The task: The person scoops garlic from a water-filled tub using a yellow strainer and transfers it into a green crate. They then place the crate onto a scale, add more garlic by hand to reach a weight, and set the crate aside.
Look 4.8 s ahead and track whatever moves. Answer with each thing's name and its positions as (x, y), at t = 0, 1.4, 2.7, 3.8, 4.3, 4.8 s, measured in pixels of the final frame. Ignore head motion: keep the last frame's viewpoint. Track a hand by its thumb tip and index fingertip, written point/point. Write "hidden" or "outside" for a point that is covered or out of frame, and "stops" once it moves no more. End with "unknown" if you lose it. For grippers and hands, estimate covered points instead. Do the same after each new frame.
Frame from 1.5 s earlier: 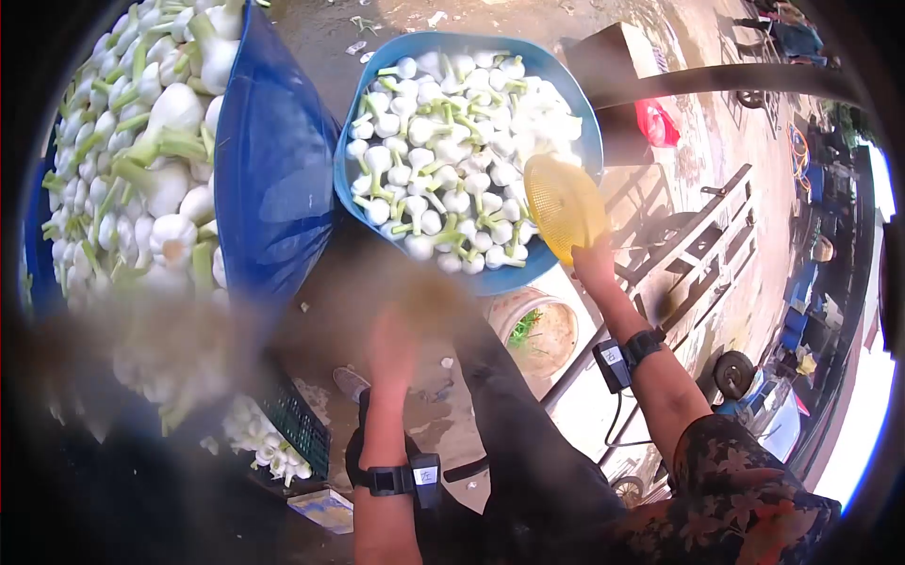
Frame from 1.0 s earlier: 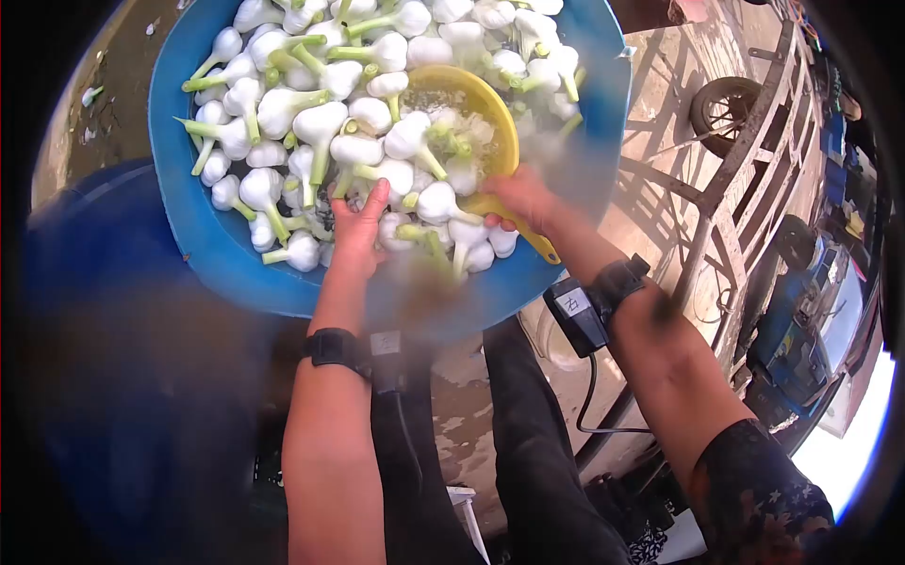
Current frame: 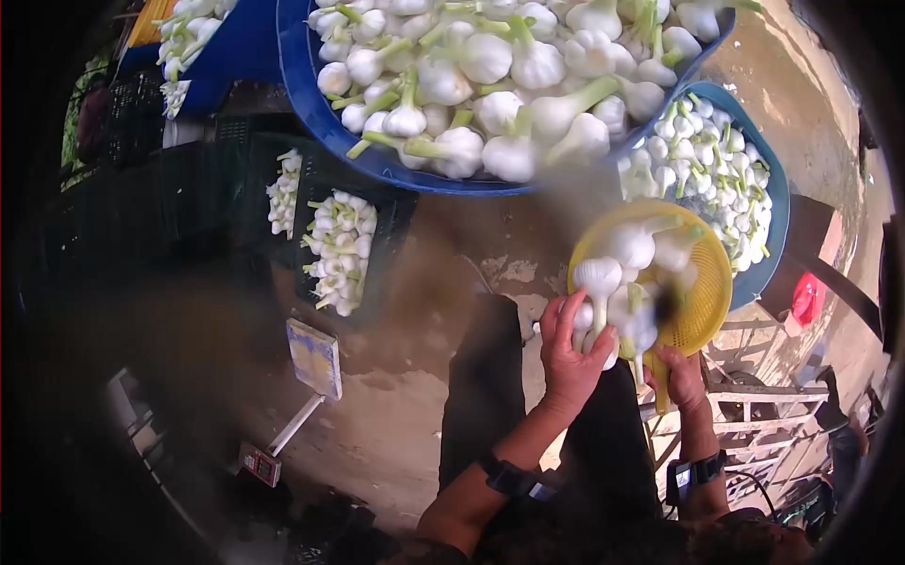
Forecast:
yellow plastic strainer: (651, 280) (279, 170) (313, 198) (262, 403) (265, 401) (255, 421)
dark green crate of garlic: (346, 254) (344, 244) (360, 265) (316, 421) (304, 389) (304, 388)
scoop of white garlic bulbs: (629, 282) (320, 241) hidden hidden hidden hidden
left hand: (605, 331)/(580, 293) (291, 284)/(279, 285) (328, 309)/(332, 312) (334, 465)/(339, 465) (328, 426)/(333, 424) (271, 438)/(287, 428)
right hand: (661, 343)/(653, 335) (280, 190)/(288, 185) (320, 211)/(331, 209) (253, 399)/(258, 394) (255, 393)/(260, 388) (245, 411)/(251, 407)

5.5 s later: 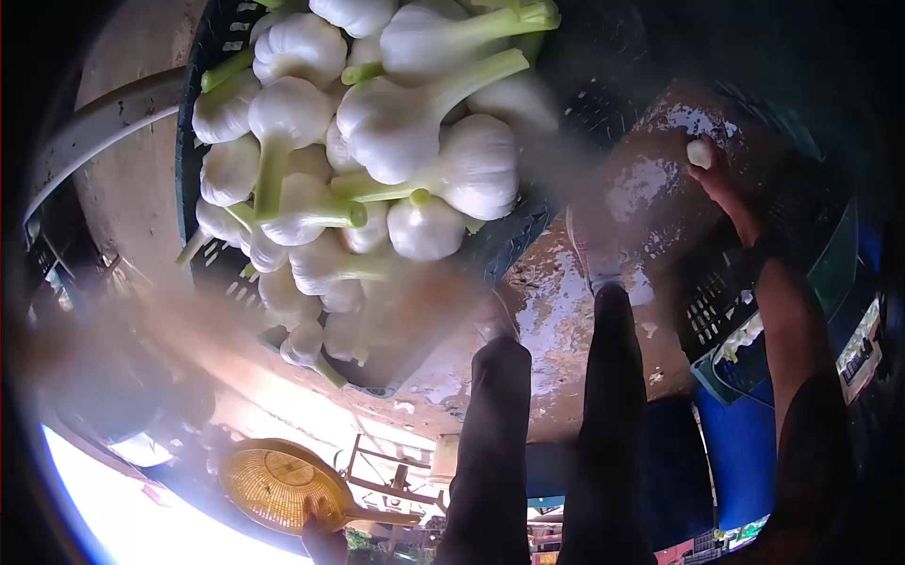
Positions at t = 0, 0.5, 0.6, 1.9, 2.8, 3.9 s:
yellow plastic strainer: (287, 484) (359, 514) (360, 516) (392, 514) (327, 498) (347, 524)
single white garlic bulb: (700, 153) (677, 324) (663, 383) hidden hidden hidden
left hand: (308, 514)/(310, 494) (359, 545)/(355, 528) (360, 547)/(356, 529) (394, 545)/(396, 527) (325, 545)/(323, 522) (349, 561)/(344, 535)
right hand: (690, 161)/(701, 136) (675, 287)/(674, 279) (651, 355)/(657, 332) (255, 199)/(224, 161) (363, 266)/(330, 211) (351, 263)/(330, 211)

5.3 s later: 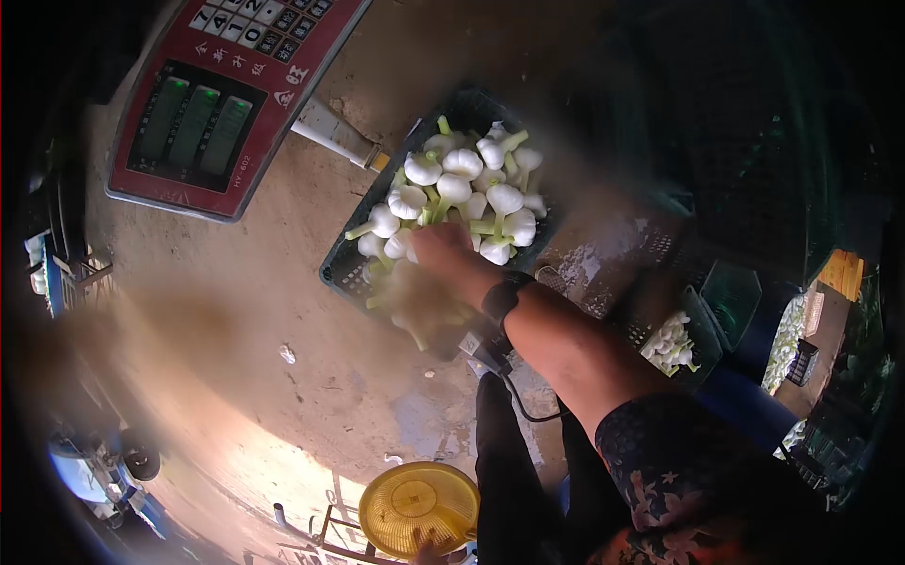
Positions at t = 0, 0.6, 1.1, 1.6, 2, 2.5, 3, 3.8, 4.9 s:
yellow plastic strainer: (419, 508) (419, 489) (408, 499) (409, 509) (412, 506) (413, 504) (416, 500) (704, 469) outside
left hand: (424, 538)/(416, 528) (415, 524)/(403, 510) (413, 536)/(400, 518) (432, 543)/(434, 536) (413, 539)/(409, 525) (423, 538)/(421, 527) (428, 535)/(408, 520) (647, 495)/(649, 468) (659, 554)/(666, 542)
right hand: (428, 255)/(426, 246) (684, 368)/(694, 334) (544, 324)/(541, 301) (420, 208)/(416, 179) (442, 213)/(410, 207) (456, 270)/(448, 262) (444, 307)/(442, 296) (679, 539)/(675, 509) outside

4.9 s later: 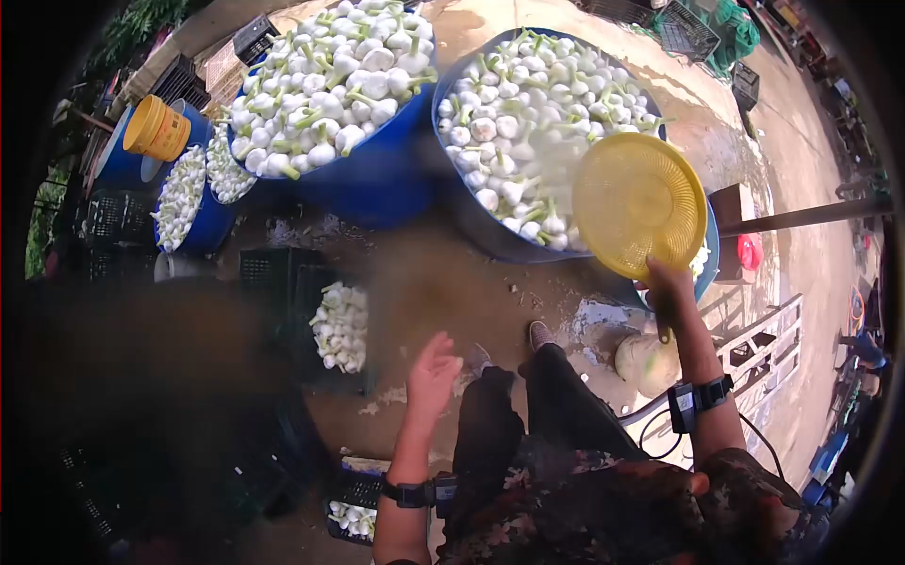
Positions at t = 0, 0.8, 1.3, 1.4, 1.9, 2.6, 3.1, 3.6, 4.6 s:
yellow plastic strainer: (639, 206) (548, 152) (575, 134) (588, 127) (528, 132) (327, 257) (488, 292) (586, 299) (719, 258)
dark green crate of garlic: (337, 328) (337, 328) (337, 328) (337, 328) (337, 328) (341, 328) (370, 343) (471, 406) (494, 406)
scoop of white garlic bulbs: hidden (534, 146) (557, 129) (568, 120) (490, 133) (335, 326) hidden hidden hidden
left hand: (457, 363)/(443, 336) (543, 155)/(501, 147) (562, 133)/(527, 116) (572, 126)/(538, 106) (501, 147)/(445, 128) (372, 355)/(358, 349) (397, 381)/(392, 374) (504, 453)/(501, 447) (500, 486)/(499, 483)
right hand: (648, 260)/(646, 259) (572, 167)/(577, 172) (601, 160)/(599, 167) (613, 154)/(610, 163) (566, 164)/(564, 178) (350, 276)/(353, 269) (514, 300)/(515, 295) (612, 314)/(613, 309) (724, 281)/(722, 286)

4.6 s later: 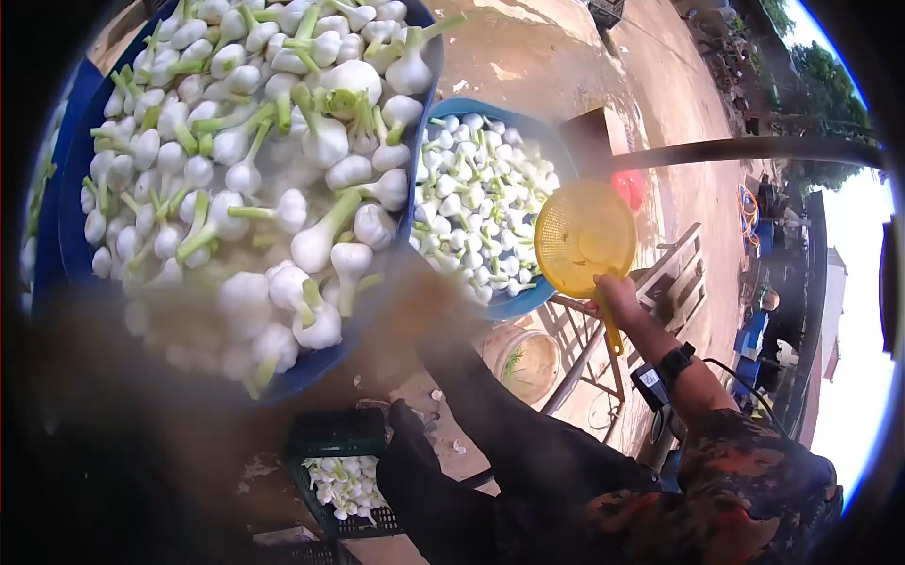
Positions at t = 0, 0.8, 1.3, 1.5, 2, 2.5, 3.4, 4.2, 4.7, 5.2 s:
yellow plastic strainer: (585, 237) (520, 201) (491, 217) (509, 221) (549, 237) (448, 338) (335, 431) (538, 197) (490, 234) (513, 227)
scoop of white garlic bulbs: hidden (472, 207) (468, 222) (485, 224) (548, 241) (456, 351) (348, 475) hidden hidden hidden
scoop of white garlic bulbs: hidden hidden hidden hidden hidden hidden hidden (478, 220) (470, 243) (512, 222)
left hand: outside/(377, 560) (432, 189)/(402, 184) (475, 190)/(458, 191) (496, 207)/(474, 193) (557, 228)/(532, 208) (452, 407)/(397, 407) (402, 519)/(385, 516) (449, 236)/(411, 226) (459, 229)/(436, 241) (509, 223)/(503, 220)
right hand: (598, 275)/(596, 280) (537, 223)/(542, 218) (486, 239)/(481, 242) (504, 241)/(497, 242) (564, 266)/(554, 264) (492, 382)/(481, 368) (384, 447)/(383, 437) (562, 215)/(572, 200) (496, 253)/(493, 260) (533, 243)/(526, 251)

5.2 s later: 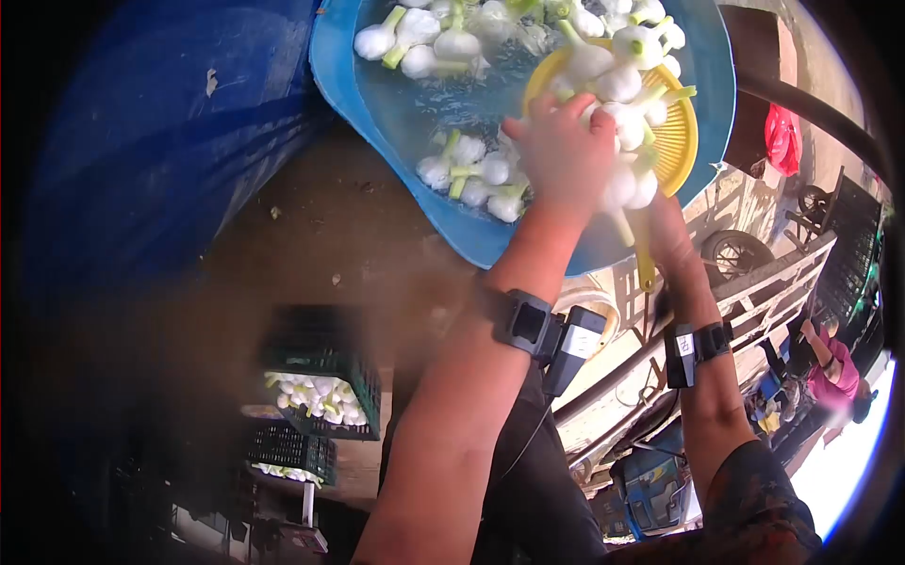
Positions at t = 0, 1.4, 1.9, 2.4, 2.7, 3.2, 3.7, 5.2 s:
yellow plastic strainer: (611, 124) (252, 429) (292, 408) (304, 399) (312, 389) (322, 386) (352, 382) (345, 400)
scoop of white garlic bulbs: (611, 113) (310, 393) hidden hidden hidden hidden hidden hidden
left hand: (604, 117)/(593, 105) (346, 427)/(341, 426) (302, 424)/(301, 422) (305, 408)/(300, 407) (286, 386)/(293, 392) (303, 410)/(295, 409) (328, 429)/(321, 426) (325, 408)/(307, 397)
right hand: (642, 170)/(623, 178) (274, 448)/(241, 438) (326, 454)/(333, 446) (334, 444)/(344, 442) (342, 438)/(350, 430) (356, 439)/(362, 429) (384, 437)/(395, 426) (380, 453)/(390, 445)

